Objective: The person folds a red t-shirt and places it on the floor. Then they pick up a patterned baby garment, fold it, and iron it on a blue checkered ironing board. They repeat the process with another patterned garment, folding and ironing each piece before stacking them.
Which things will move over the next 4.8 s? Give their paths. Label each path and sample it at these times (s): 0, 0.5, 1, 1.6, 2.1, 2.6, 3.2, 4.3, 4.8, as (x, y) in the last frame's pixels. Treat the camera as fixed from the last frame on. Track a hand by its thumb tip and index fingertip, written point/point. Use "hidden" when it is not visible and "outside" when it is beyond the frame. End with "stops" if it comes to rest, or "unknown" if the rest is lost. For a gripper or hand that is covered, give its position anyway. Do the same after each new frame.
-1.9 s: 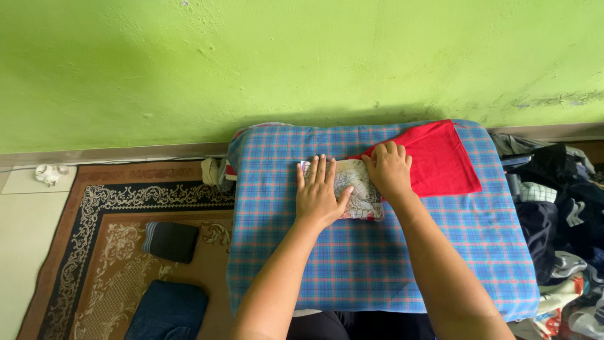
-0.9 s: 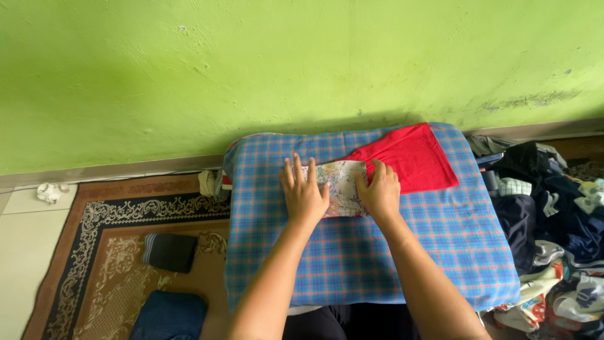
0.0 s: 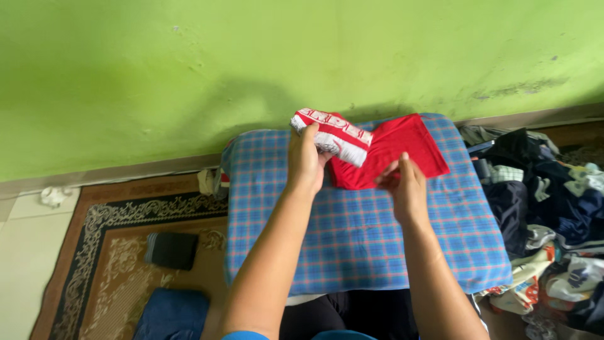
red and white lettered t-shirt: (332, 136) (385, 163) (402, 154) (400, 154) (382, 177) (378, 181) (382, 176) (389, 171) (383, 193)
red shorts: (394, 152) (394, 152) (358, 168) (356, 166) (331, 186) (313, 188) (313, 188) (331, 192) (375, 179)
left hand: (313, 126)/(315, 118) (358, 183)/(366, 180) (339, 162)/(316, 158) (334, 150)/(324, 154) (307, 168)/(293, 156) (361, 167)/(350, 165) (363, 163)/(354, 149) (317, 182)/(301, 178) (374, 153)/(359, 137)
right hand: (405, 149)/(382, 163) (400, 151)/(388, 154) (422, 149)/(418, 142) (418, 151)/(437, 152) (406, 177)/(417, 173) (399, 164)/(409, 165) (406, 163)/(413, 159) (349, 191)/(349, 167) (393, 154)/(382, 151)

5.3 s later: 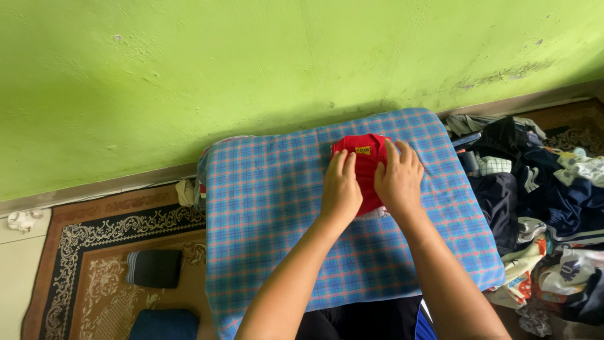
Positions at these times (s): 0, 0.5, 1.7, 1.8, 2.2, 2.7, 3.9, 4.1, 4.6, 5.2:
red and white lettered t-shirt: (364, 148) (362, 156) (173, 183) (148, 199) (130, 238) (134, 260) (164, 317) (165, 318) (163, 307) (139, 296)
red shorts: (366, 181) (361, 186) (198, 214) (176, 230) (157, 257) (157, 276) (185, 330) (184, 332) (178, 325) (152, 314)
folded dark blue garment: (163, 326) (163, 326) (163, 326) (163, 326) (163, 326) (163, 326) outside outside outside (125, 336)
left hand: (352, 175)/(350, 154) (364, 190)/(350, 161) (177, 219)/(172, 201) (150, 234)/(146, 218) (141, 266)/(136, 256) (150, 286)/(137, 279) outside outside (160, 337)/(168, 331) (154, 332)/(161, 328)
right hand: (378, 167)/(386, 143) (363, 174)/(370, 150) (206, 195)/(207, 177) (182, 208)/(180, 191) (154, 236)/(158, 219) (164, 258)/(160, 244) (199, 303)/(195, 289) (195, 305)/(192, 289) (183, 313)/(186, 283) (157, 293)/(151, 271)

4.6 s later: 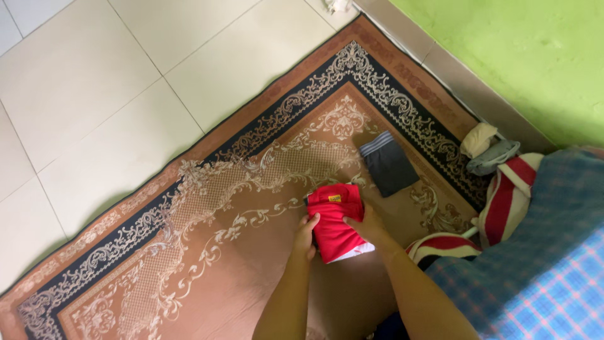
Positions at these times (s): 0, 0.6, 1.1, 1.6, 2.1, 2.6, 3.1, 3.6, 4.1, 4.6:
red and white lettered t-shirt: (335, 196) (336, 174) (317, 177) (317, 177) (317, 177) (317, 177) (317, 177) hidden hidden hidden
red shorts: (337, 227) (339, 204) (349, 216) (349, 216) (349, 216) (349, 216) (349, 216) (349, 216) hidden hidden
folded dark blue garment: (309, 206) (311, 196) (364, 218) (364, 218) hidden hidden hidden hidden hidden hidden
blue checkered ironing board: (552, 269) (552, 269) (552, 269) (508, 296) (534, 308) (561, 309) (563, 303) (504, 285) (469, 272) (468, 250)
left hand: (316, 215)/(319, 213) (314, 204)/(314, 202) (314, 202)/(306, 197) (503, 234)/(472, 222) (561, 269)/(530, 243) (590, 301)/(570, 267) (586, 300)/(557, 267) (530, 258)/(498, 231) (562, 277)/(569, 241) outside
right hand: (343, 220)/(361, 199) (361, 199)/(370, 174) outside outside outside outside outside outside outside outside

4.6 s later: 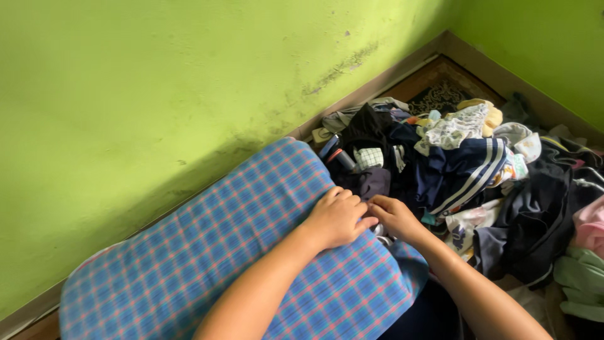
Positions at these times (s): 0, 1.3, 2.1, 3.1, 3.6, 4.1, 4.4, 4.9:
blue checkered ironing board: (245, 264) (264, 228) (257, 228) (264, 222) (255, 244) (238, 257) (228, 260) (235, 268)
yellow printed garment with orange cuffs: hidden hidden hidden hidden (359, 211) (422, 176) (475, 147) (448, 154)
left hand: (376, 226)/(362, 217) (358, 218)/(343, 217) (357, 217)/(346, 218) (352, 207)/(342, 209) (354, 218)/(343, 221) (345, 221)/(334, 223) (346, 222)/(336, 225) (288, 214)/(279, 192)
right hand: (370, 210)/(366, 211) (368, 222)/(356, 213) (341, 214)/(332, 195) (339, 219)/(332, 212) (383, 190)/(380, 193) (533, 94)/(528, 92) outside (319, 201)/(334, 191)

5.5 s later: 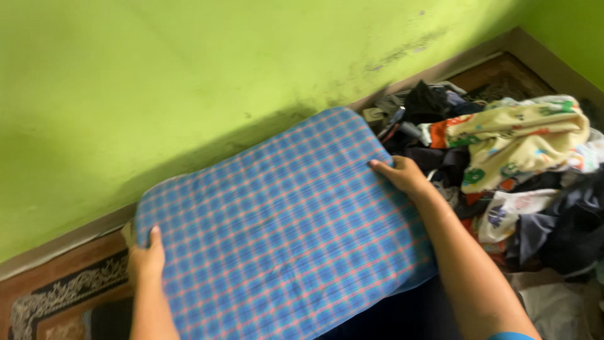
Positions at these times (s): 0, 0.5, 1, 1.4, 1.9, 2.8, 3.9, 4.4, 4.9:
blue checkered ironing board: (288, 231) (299, 229) (307, 223) (296, 212) stops
vehicle-print garment with teal cuffs: (585, 156) (585, 156) (585, 156) (585, 156) (585, 156) (566, 161) outside (366, 167) (433, 147)
white animal-print baby shirt: (510, 213) (510, 213) (510, 213) (510, 213) (510, 213) (510, 213) (510, 213) (510, 213) (485, 206)
left hand: (156, 230)/(145, 246) (170, 212)/(157, 221) (201, 192)/(173, 184) (292, 207)/(275, 183) (290, 215)/(261, 188) (443, 195)/(438, 171) (479, 172)/(460, 132) (368, 150)/(359, 135) (447, 135)/(437, 117)
right hand: (372, 162)/(376, 167) (391, 157)/(405, 168) (404, 162)/(427, 149) (305, 206)/(304, 178) (379, 195)/(399, 166) (533, 165)/(561, 157) outside (427, 141)/(427, 124) (515, 207)/(515, 192)

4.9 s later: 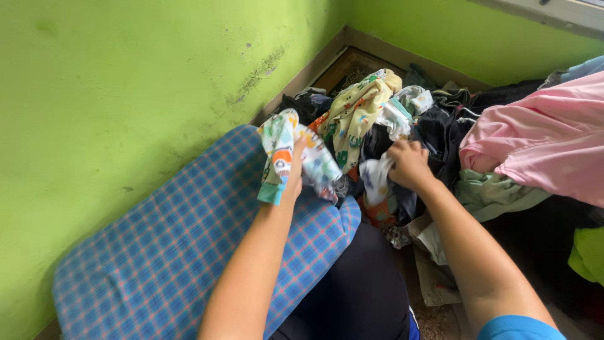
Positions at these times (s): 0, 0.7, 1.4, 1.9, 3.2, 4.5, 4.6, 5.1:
blue checkered ironing board: (203, 250) (203, 250) (203, 250) (216, 278) (218, 290) stops
vehicle-print garment with teal cuffs: (294, 153) (324, 158) stops
white animal-print baby shirt: (377, 176) (393, 146) (195, 172) (193, 228) (119, 287) outside stops
white animal-print baby shorts: (413, 100) (409, 98) (224, 169) (248, 214) (242, 224) (193, 235) (190, 226) (156, 152)
left hand: (302, 138)/(294, 125) (310, 152)/(317, 150) (183, 200)/(180, 192) (103, 327)/outside outside/(34, 339) (68, 282)/(75, 278) (56, 275)/(70, 266) (46, 196)/(46, 195)
right hand: (394, 167)/(389, 155) (403, 108)/(403, 100) (224, 140)/(220, 124) (282, 167)/(302, 162) (239, 214)/(227, 208) (187, 176)/(184, 170) (174, 166)/(169, 161) (171, 159)/(144, 121)

